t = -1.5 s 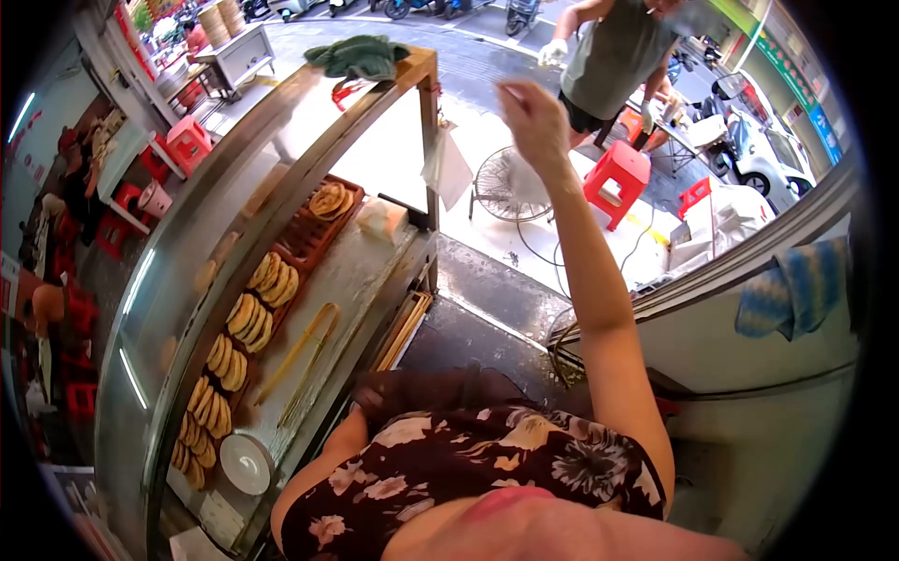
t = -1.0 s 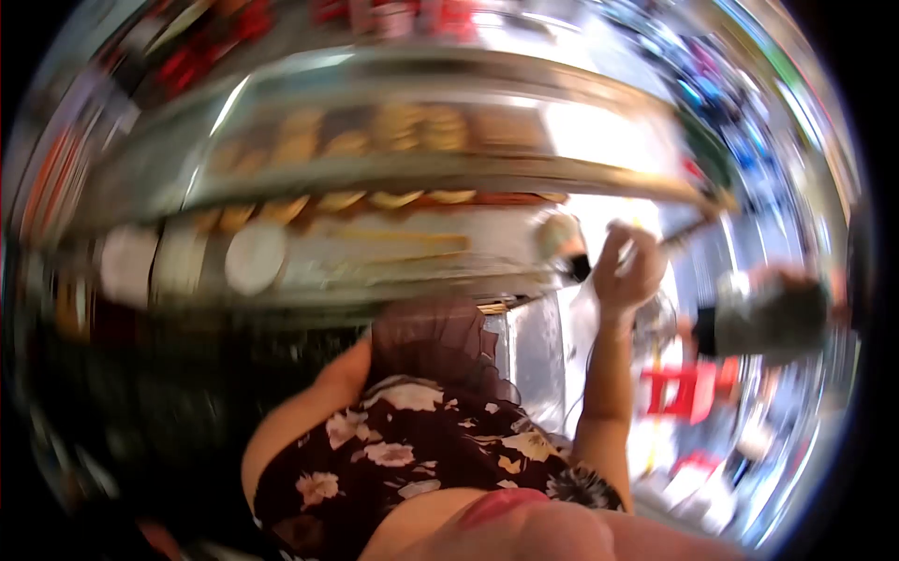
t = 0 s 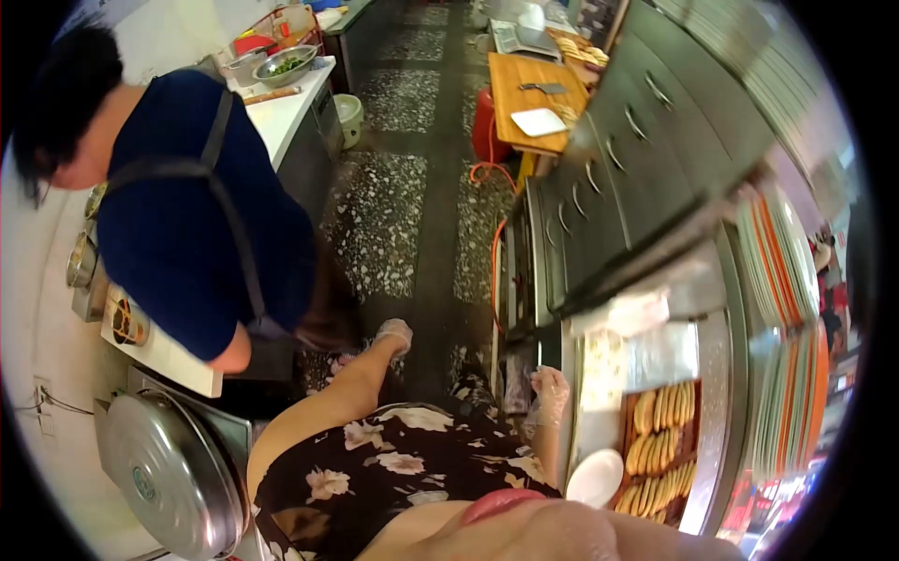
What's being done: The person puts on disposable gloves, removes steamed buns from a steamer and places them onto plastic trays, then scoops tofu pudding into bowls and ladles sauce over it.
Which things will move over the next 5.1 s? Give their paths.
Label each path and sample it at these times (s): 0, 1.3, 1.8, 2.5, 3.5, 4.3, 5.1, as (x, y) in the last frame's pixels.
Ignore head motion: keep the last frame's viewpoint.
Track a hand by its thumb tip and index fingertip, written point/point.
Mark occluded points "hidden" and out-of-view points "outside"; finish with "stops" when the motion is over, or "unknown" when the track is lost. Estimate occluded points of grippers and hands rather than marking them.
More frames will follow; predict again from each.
blue cloth: hidden (326, 43) (313, 64) outside (425, 49) (435, 172) (396, 133)
green cloth: hidden hidden hidden (370, 0) (409, 62) (415, 118) (373, 134)
left hand: (397, 348)/(399, 345) (346, 46)/(336, 42) (318, 64)/(312, 66) outside/(371, 4) (438, 59)/(425, 62) (460, 189)/(443, 182) (438, 191)/(440, 182)
right hand: (546, 371)/(541, 368) (458, 42)/(457, 42) (392, 4)/(391, 6) outside (409, 52)/(409, 57) (409, 104)/(402, 104) (371, 121)/(367, 118)

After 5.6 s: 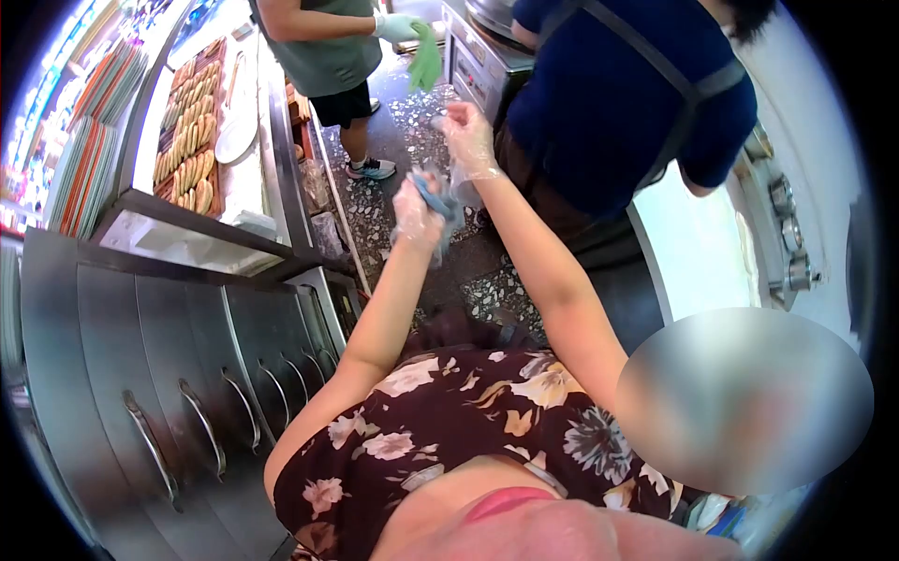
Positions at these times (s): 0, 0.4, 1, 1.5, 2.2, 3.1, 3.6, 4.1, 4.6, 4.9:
blue cloth: (438, 208) (541, 265) (710, 432) (733, 443) hidden (734, 467) hidden hidden hidden hidden
left hand: (410, 173)/(420, 174) (509, 217)/(515, 227) (658, 388)/(675, 371) (703, 422)/(706, 414) (735, 385)/(729, 390) (696, 514)/(695, 513) outside outside outside unknown
right hand: (436, 123)/(444, 114) (511, 284)/(513, 261) (679, 411)/(677, 409) (687, 438)/(692, 438) (711, 404)/(709, 403) (666, 540)/(664, 535) outside outside outside outside

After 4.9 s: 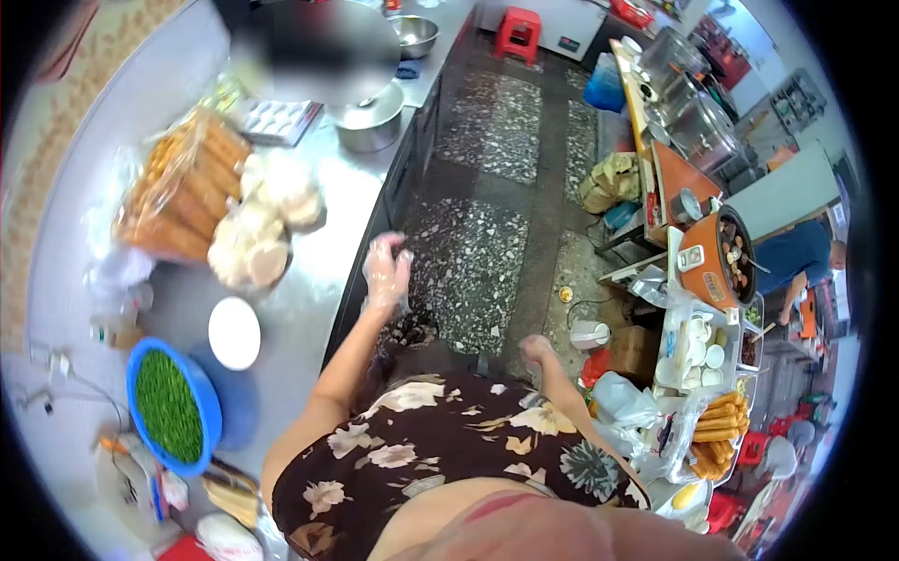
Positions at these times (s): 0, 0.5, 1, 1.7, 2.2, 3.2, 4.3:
left hand: (404, 255)/(398, 240) (400, 112)/(394, 94) (444, 103)/(441, 82) (528, 107)/(543, 103) (546, 132)/(559, 133) (500, 152)/(496, 155) (540, 262)/(539, 256)
right hand: (521, 352)/(525, 352) (537, 318)/(541, 321) (531, 249)/(532, 250) (488, 265)/(487, 268) (506, 249)/(504, 254) (501, 231)/(501, 235) (418, 322)/(415, 320)

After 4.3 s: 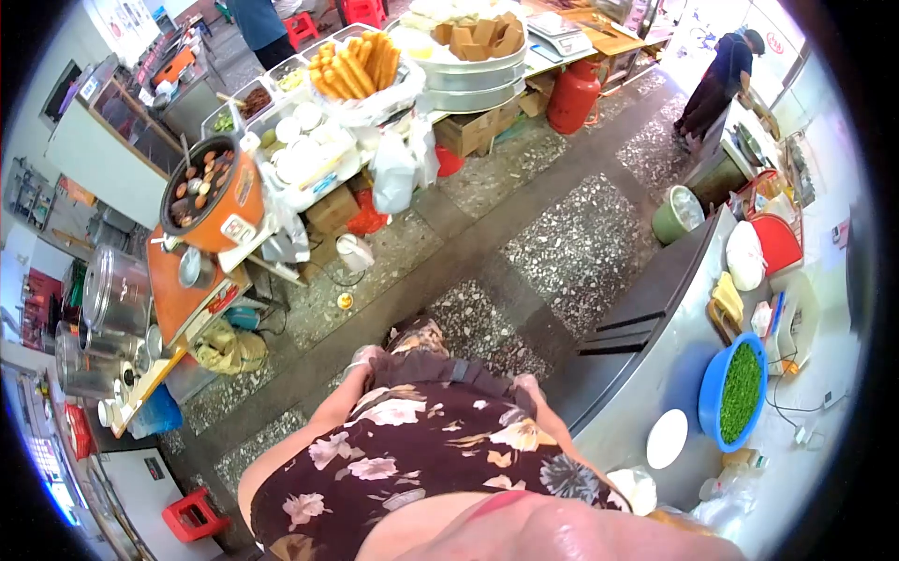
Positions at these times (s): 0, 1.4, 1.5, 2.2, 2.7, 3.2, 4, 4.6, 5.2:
left hand: (386, 357)/(380, 362) (499, 164)/(490, 167) (512, 152)/(504, 155) (580, 105)/(575, 105) (647, 65)/(645, 73) (649, 47)/(646, 50) (653, 49)/(655, 56) (659, 46)/(660, 51) (669, 44)/(669, 46)
right hand: (509, 377)/(510, 380) (620, 220)/(622, 222) (629, 185)/(629, 191) (664, 157)/(665, 161) (664, 70)/(654, 70) (666, 49)/(659, 48) (668, 46)/(660, 42) (676, 48)/(668, 44) (682, 42)/(673, 40)

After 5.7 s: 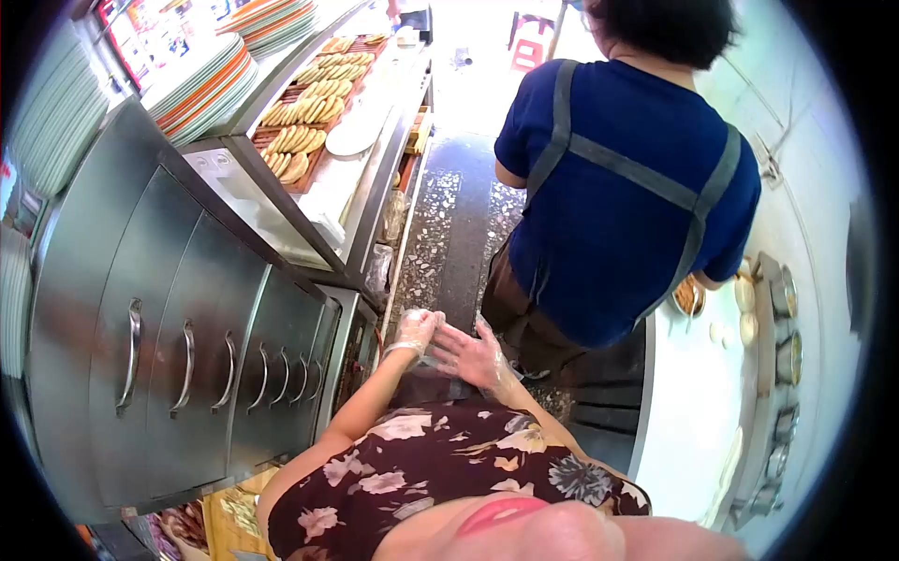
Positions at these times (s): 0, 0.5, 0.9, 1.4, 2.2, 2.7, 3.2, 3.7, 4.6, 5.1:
left hand: (438, 313)/(435, 324) (438, 228)/(438, 234) (452, 147)/(446, 157) (474, 96)/(469, 103) (474, 40)/(478, 49) (443, 24)/(441, 29) (434, 18)/(434, 26) (429, 17)/(432, 19) (446, 4)/(446, 7) outside
right hand: (482, 319)/(440, 328) (449, 220)/(433, 230) (457, 144)/(446, 149) (492, 93)/(478, 96) (473, 39)/(474, 40) (454, 16)/(448, 27) (456, 5)/(449, 15) (437, 15)/(433, 17) (455, 9)/(436, 6) (446, 12)/(445, 17)

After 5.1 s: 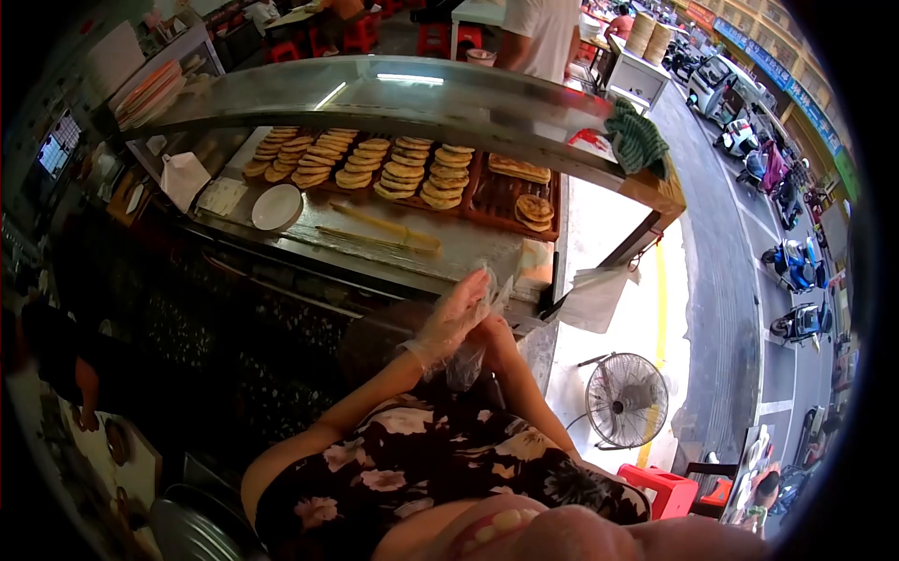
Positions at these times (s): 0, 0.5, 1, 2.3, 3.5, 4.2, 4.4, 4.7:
clear disposable plastic glove: (473, 337) (514, 355) (544, 301) (204, 267) (91, 245) (74, 239) (82, 232) (105, 207)
left hand: (484, 307)/(480, 273) (517, 329)/(520, 298) (535, 346)/(536, 310) (184, 279)/(199, 267) (78, 245)/(83, 246) (72, 241)/(80, 246) (75, 236)/(82, 239) (86, 230)/(90, 229)
right hand: (483, 311)/(467, 309) (558, 315)/(544, 325) (533, 312)/(526, 318) (204, 261)/(206, 266) (93, 241)/(90, 241) (76, 236)/(75, 237) (81, 233)/(82, 233) (103, 206)/(106, 206)

